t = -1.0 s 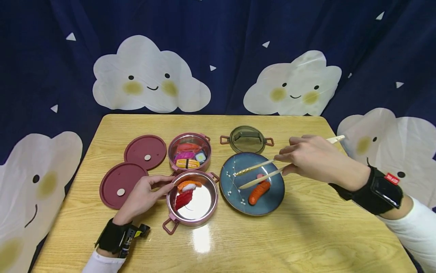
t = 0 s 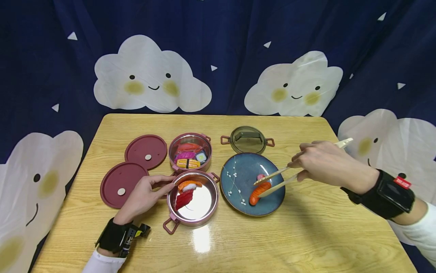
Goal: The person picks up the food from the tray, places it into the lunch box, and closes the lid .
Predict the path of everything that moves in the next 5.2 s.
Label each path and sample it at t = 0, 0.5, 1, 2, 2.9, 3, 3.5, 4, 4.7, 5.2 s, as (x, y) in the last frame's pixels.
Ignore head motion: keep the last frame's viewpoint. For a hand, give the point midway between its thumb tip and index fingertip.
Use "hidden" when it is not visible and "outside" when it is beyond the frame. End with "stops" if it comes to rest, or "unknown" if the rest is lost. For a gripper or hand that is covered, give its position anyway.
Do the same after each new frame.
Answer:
cream tongs: (296, 168) (294, 168) (291, 169) (291, 169) (279, 163) (277, 162) (257, 161) (233, 166) (225, 173) (221, 176)
orange toy sausage: (259, 193) (258, 192) (257, 193) (254, 190) (241, 184) (237, 184) (220, 187) (200, 192) (198, 199) (199, 201)
right hand: (296, 176) (294, 176) (290, 178) (289, 176) (277, 169) (273, 168) (257, 166) (234, 168) (229, 177) (225, 178)

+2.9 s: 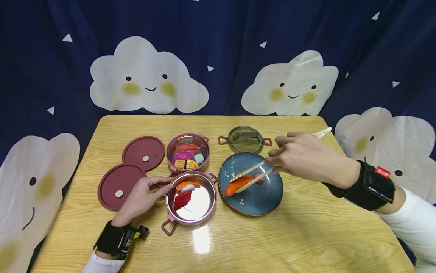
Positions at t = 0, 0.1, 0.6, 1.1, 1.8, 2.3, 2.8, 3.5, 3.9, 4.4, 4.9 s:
cream tongs: (276, 162) (274, 162) (254, 161) (231, 166) (223, 173) (219, 176) (216, 176) (222, 174) (234, 166) (262, 159) (285, 157)
orange toy sausage: (238, 184) (235, 184) (218, 187) (198, 193) (196, 199) (197, 202) stops
right hand: (274, 168) (270, 168) (254, 166) (232, 168) (227, 177) (223, 178) (223, 176) (226, 177) (236, 170) (259, 162) (281, 162)

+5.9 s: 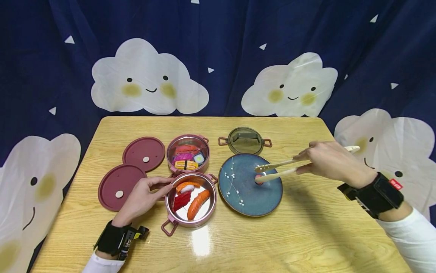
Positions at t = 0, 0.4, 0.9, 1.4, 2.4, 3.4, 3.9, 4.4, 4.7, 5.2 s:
cream tongs: (303, 163) (304, 165) (304, 166) (302, 165) (283, 155) (248, 163) (240, 166) (232, 168) (229, 168) (229, 169)
small pink toy food ball: (260, 180) (260, 180) (259, 179) (257, 178) (236, 170) (205, 183) (200, 186) stops
right hand: (297, 167) (297, 170) (297, 170) (295, 168) (278, 161) (248, 167) (237, 170) (232, 173) (231, 174) (230, 176)

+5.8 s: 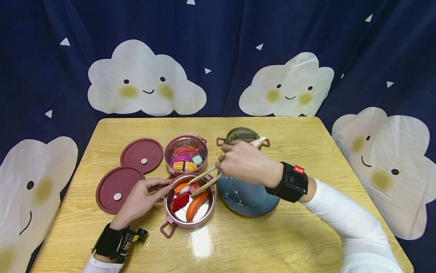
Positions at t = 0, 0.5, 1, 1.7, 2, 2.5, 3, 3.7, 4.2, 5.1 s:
cream tongs: (223, 169) (221, 173) (219, 174) (230, 168) (240, 164) (263, 160) (273, 168) (273, 173) (273, 175) (272, 176)
right hand: (227, 174) (228, 180) (228, 181) (232, 175) (239, 169) (258, 163) (270, 171) (270, 176) stops

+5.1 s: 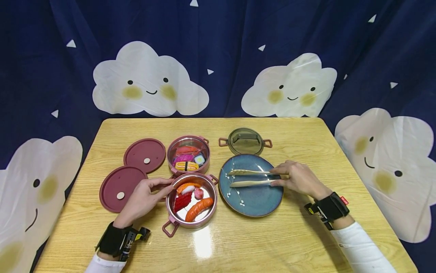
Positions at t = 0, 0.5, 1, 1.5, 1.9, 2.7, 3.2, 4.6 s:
maroon lid with white valve: (123, 189) (123, 189) (123, 189) (123, 189) (123, 189) (123, 189) (126, 188) (141, 191)
left hand: (177, 185) (176, 185) (158, 179) (129, 178) (111, 174) (108, 181) (111, 183) (126, 179)
right hand: (271, 179) (262, 170) (237, 174) (219, 177) (212, 175) (208, 178) stops

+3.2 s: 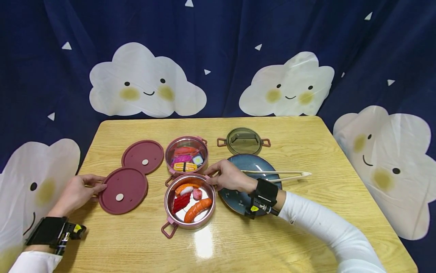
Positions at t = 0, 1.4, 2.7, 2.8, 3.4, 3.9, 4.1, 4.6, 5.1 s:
maroon lid with white valve: (123, 190) (138, 194) (179, 199) (180, 198) (186, 198) stops
left hand: (109, 185) (124, 180) (168, 183) (169, 183) (175, 182) (177, 183) (178, 184) (175, 189) (174, 189)

